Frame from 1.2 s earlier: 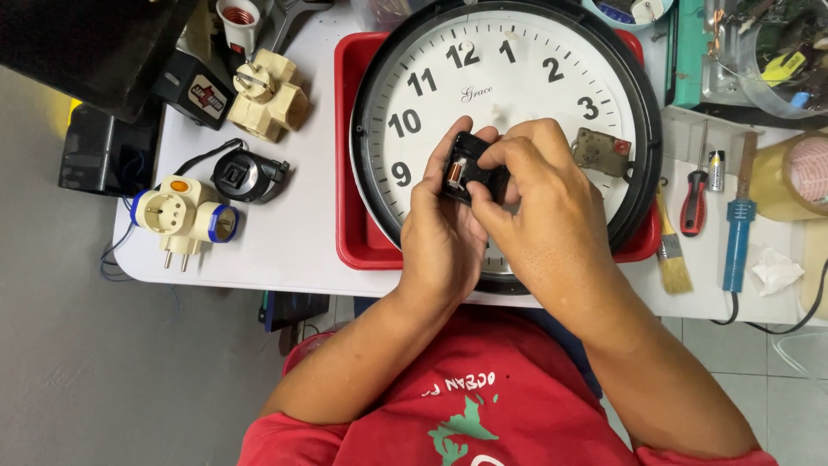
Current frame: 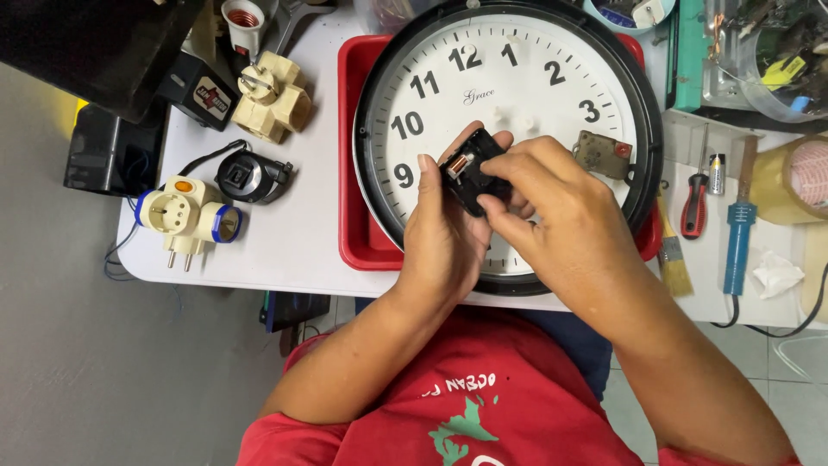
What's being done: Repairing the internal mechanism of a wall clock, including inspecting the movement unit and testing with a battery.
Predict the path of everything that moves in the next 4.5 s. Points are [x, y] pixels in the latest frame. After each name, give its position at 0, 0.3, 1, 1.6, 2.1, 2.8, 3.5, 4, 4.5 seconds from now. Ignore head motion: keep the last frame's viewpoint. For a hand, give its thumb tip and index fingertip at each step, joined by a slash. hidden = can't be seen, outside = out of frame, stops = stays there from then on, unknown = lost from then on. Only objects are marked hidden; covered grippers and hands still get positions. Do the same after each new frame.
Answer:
black clock movement unit: [475, 172] [477, 184] [479, 187] [481, 186] [485, 177] [477, 177] [358, 160] [343, 157] [411, 142]
long screwdriver with red and black handle: hidden hidden hidden hidden hidden [557, 154] [557, 154] [557, 154] [522, 146]
left hand: [423, 161]/[477, 130] [421, 154]/[496, 138] [429, 156]/[490, 148] [434, 156]/[505, 144] [435, 157]/[494, 133] [424, 154]/[487, 133] [299, 145]/[363, 112] [280, 144]/[347, 107] [346, 119]/[422, 91]
right hand: [488, 200]/[481, 173] [500, 202]/[491, 156] [490, 204]/[483, 171] [494, 205]/[493, 174] [487, 221]/[506, 172] [474, 220]/[501, 171] [666, 268]/[690, 263] [642, 212]/[661, 198] [527, 172]/[535, 175]

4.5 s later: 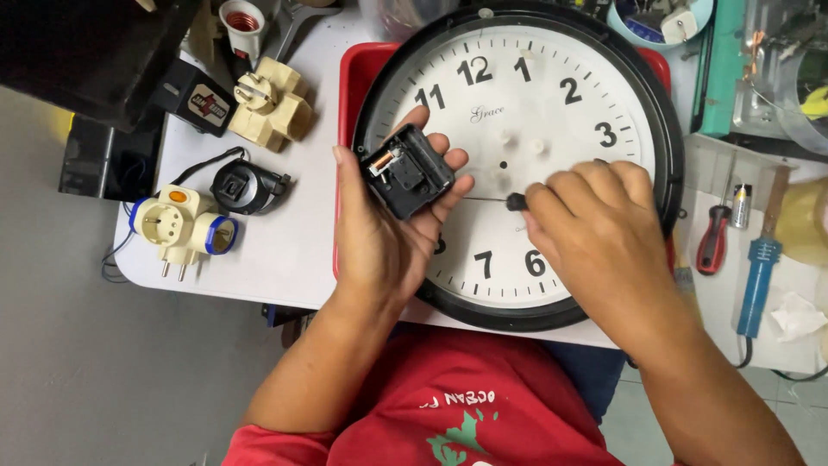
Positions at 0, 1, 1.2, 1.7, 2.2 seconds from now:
black clock movement unit: [408, 171] [434, 183] stops
long screwdriver with red and black handle: [517, 202] [477, 212] [478, 210] [481, 209] [488, 215]
left hand: [338, 147]/[422, 116] [367, 158]/[451, 131] stops
right hand: [531, 203]/[538, 208] [531, 236]/[512, 213] [526, 237]/[509, 210] [528, 236]/[513, 207] [531, 238]/[517, 213]

